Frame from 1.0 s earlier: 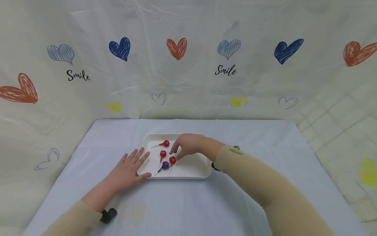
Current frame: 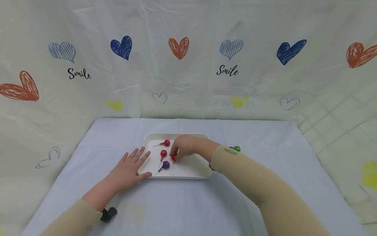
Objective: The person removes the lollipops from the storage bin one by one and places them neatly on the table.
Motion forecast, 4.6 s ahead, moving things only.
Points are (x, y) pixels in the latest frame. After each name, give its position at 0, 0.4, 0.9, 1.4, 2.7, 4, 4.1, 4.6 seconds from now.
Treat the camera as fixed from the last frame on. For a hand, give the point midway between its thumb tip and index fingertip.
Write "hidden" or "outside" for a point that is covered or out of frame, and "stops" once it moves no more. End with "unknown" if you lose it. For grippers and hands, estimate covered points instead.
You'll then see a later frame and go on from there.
red lollipop: (174, 159) (178, 154) (194, 148) (224, 146) (244, 150) stops
right hand: (178, 160) (182, 155) (198, 149) (229, 147) (249, 150) (248, 149) (248, 148) (242, 144)

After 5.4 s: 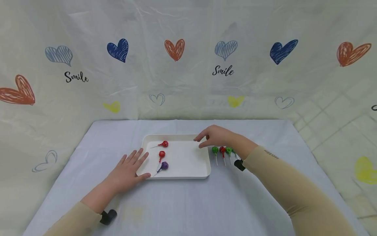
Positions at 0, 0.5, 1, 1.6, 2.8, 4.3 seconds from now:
purple lollipop: (164, 167) (164, 167) (164, 167) (163, 165) (182, 156) (182, 155)
right hand: (202, 146) (183, 155) (169, 166) (166, 169) (186, 159) (187, 158)

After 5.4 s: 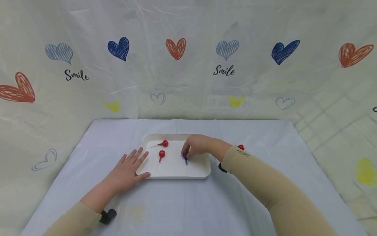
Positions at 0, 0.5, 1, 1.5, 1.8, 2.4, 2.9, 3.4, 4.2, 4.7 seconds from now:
purple lollipop: (185, 156) (185, 156) (186, 157) (187, 154) (190, 150) (213, 145) (244, 147) (250, 148) (247, 149) (247, 149)
right hand: (189, 157) (187, 157) (189, 158) (190, 155) (193, 150) (217, 145) (247, 146) (253, 148) (251, 146) (250, 143)

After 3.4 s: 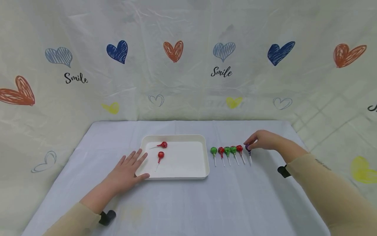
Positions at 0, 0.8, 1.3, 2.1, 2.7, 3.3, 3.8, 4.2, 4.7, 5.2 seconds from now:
right hand: (251, 148) (249, 146) (248, 143) (225, 140) (197, 142) (176, 149) (166, 153) (163, 157) (165, 158) (168, 153)

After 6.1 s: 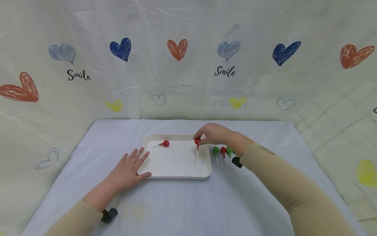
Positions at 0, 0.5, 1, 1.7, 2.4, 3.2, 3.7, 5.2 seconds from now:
red lollipop: (197, 142) (225, 141) (252, 144) (255, 149) stops
right hand: (201, 143) (229, 143) (255, 145) (259, 148) (257, 144) (233, 139) (209, 137) (170, 145)

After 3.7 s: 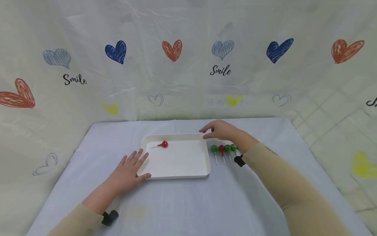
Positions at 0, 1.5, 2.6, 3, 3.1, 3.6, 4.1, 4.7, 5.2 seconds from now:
red lollipop: (164, 144) (164, 143) (173, 151) (177, 154) (176, 154) (176, 153) (175, 153) (177, 151) (180, 145)
right hand: (207, 136) (168, 146) (178, 150) (181, 153) (181, 153) (180, 152) (180, 154) (181, 152) (184, 146)

